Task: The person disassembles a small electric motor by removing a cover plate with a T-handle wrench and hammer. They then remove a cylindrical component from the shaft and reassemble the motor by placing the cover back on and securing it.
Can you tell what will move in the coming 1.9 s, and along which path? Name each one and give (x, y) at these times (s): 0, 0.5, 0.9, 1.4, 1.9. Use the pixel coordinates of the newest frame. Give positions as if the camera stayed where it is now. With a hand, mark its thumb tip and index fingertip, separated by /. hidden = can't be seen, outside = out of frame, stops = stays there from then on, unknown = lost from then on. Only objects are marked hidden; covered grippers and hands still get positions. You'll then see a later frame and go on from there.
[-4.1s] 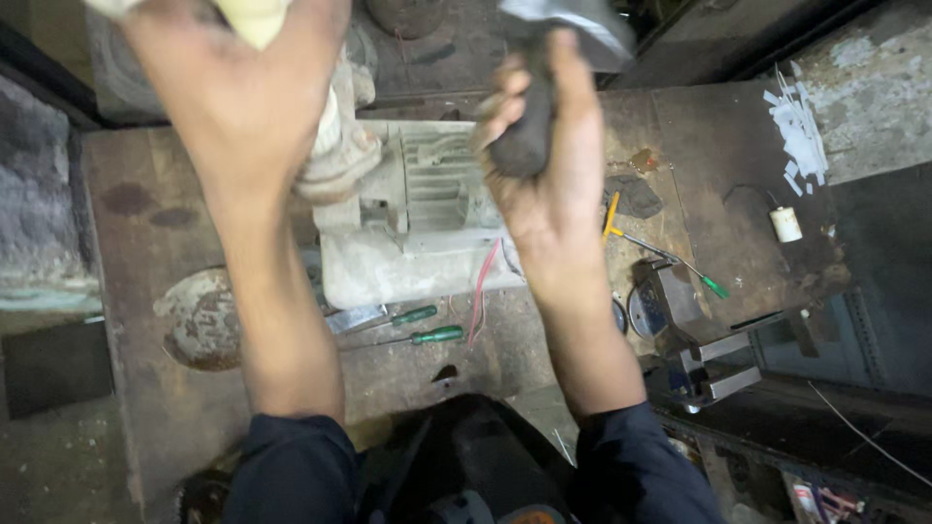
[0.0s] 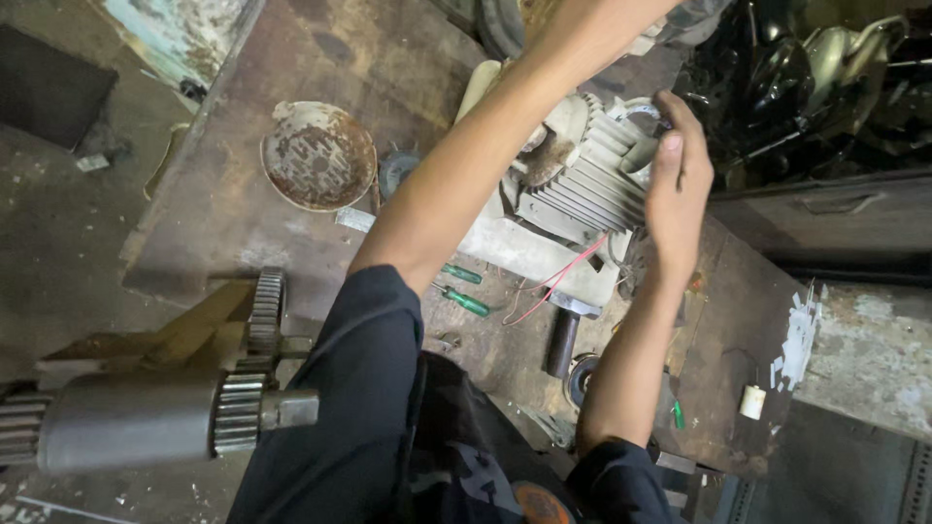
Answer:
cream pump housing with rusty motor cover: hidden (566, 44) (579, 57) (603, 79) hidden
right hand: (670, 130)/(665, 96) (673, 166)/(665, 126) (644, 196)/(660, 152) (635, 211)/(639, 173) (694, 266)/(671, 253)

